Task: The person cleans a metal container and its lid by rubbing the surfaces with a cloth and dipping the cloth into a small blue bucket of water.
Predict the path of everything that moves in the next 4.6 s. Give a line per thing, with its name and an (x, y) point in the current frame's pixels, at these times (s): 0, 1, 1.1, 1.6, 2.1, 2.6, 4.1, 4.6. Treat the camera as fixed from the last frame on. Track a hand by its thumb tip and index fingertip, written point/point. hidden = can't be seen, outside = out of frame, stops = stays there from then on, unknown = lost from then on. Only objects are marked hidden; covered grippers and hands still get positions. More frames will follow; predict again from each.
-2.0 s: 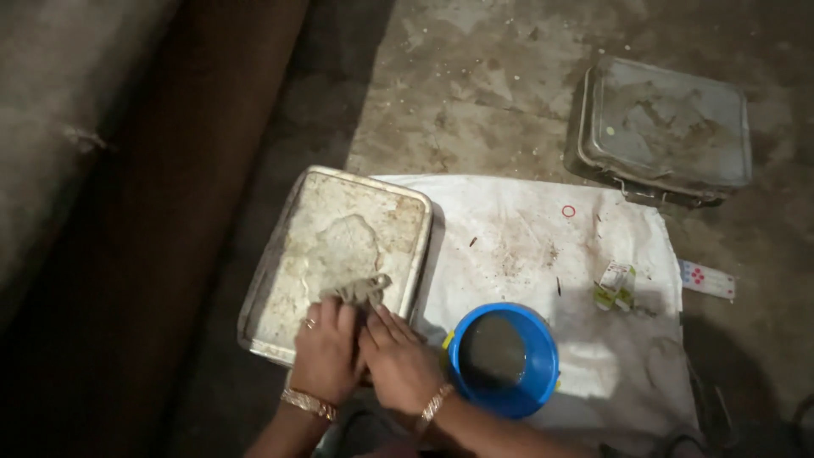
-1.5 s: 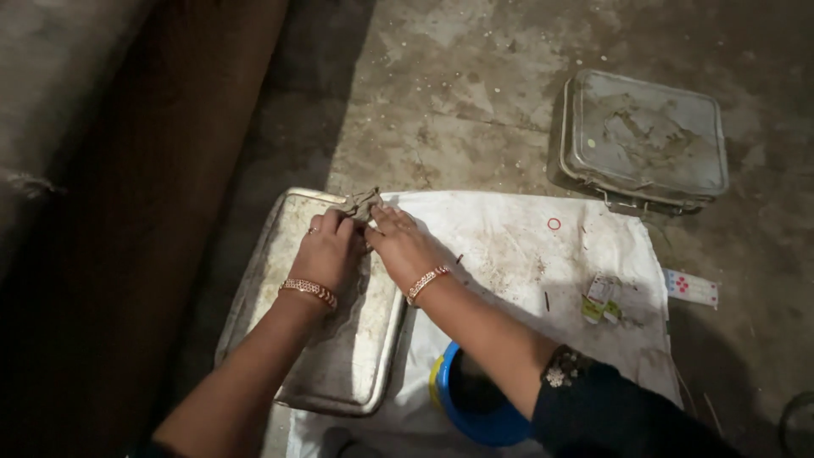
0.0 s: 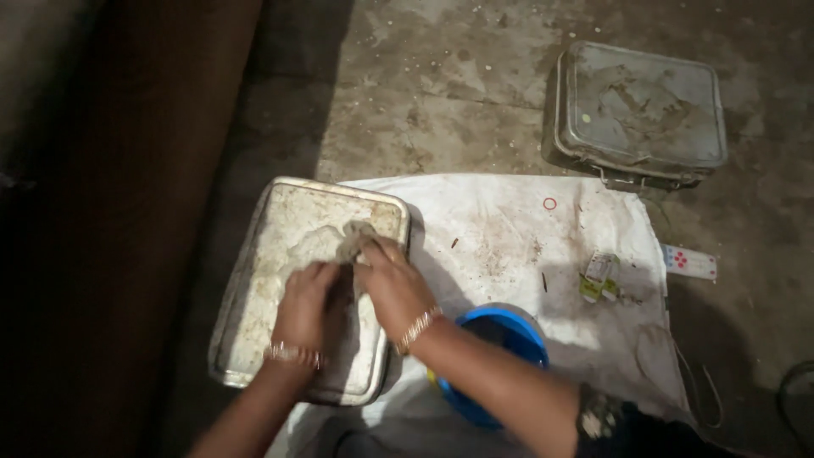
silver metal box with embossed lid: (312, 290) (305, 277) (306, 280) (304, 274) (311, 280) (307, 280) (302, 304) (302, 304)
grey cleaning rag: (352, 244) (343, 219) (333, 197) (308, 326) (276, 246) (342, 307) (373, 314) (355, 282)
left hand: (337, 299)/(342, 267) (317, 260)/(330, 223) (311, 230)/(328, 204) (301, 363)/(303, 335) (267, 278)/(271, 237) (337, 340)/(337, 312) (345, 326)/(359, 307) (341, 321)/(357, 279)
right hand: (368, 279)/(359, 273) (352, 239)/(349, 234) (346, 212)/(338, 203) (333, 355)/(315, 322) (297, 245)/(274, 236) (362, 314)/(339, 302) (396, 325)/(386, 290) (363, 318)/(374, 274)

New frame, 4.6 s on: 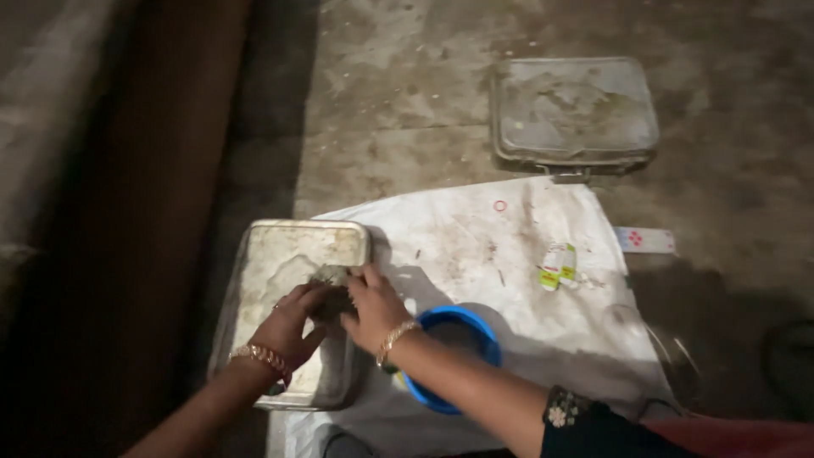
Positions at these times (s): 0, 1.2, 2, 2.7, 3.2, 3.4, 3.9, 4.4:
silver metal box with embossed lid: (293, 313) (303, 315) (277, 264) (274, 298) (257, 323) (258, 326) (272, 319) (290, 318)
grey cleaning rag: (332, 290) (385, 240) (373, 210) (375, 242) (268, 241) (276, 249) (186, 289) (319, 237)
left hand: (326, 325)/(333, 288) (253, 272)/(237, 290) (220, 275)/(195, 253) (224, 343)/(173, 316) (218, 346)/(150, 281) (232, 350)/(165, 253) (243, 345)/(184, 270) (257, 352)/(205, 279)
right hand: (344, 319)/(347, 282) (374, 249)/(373, 245) (375, 225)/(367, 197) (381, 248)/(368, 222) (283, 243)/(287, 216) (286, 251)/(287, 225) (202, 287)/(180, 267) (334, 227)/(313, 215)

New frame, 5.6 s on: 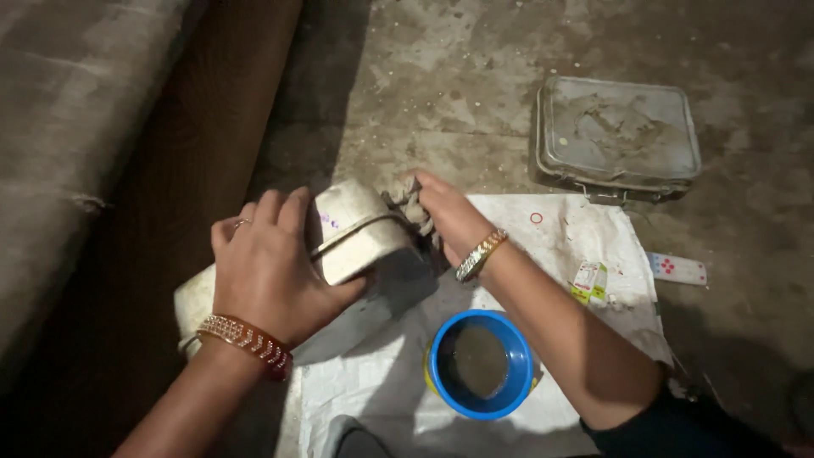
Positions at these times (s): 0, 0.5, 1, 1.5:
silver metal box with embossed lid: (318, 274) (318, 278) (301, 285) (302, 286)
grey cleaning rag: (413, 210) (321, 221) (345, 220) (386, 208)
left hand: (360, 285)/(307, 194) (298, 325)/(233, 239) (290, 337)/(218, 256) (272, 348)/(202, 265)
right hand: (415, 193)/(393, 183) (316, 233)/(318, 209) (340, 221)/(341, 202) (383, 211)/(383, 196)

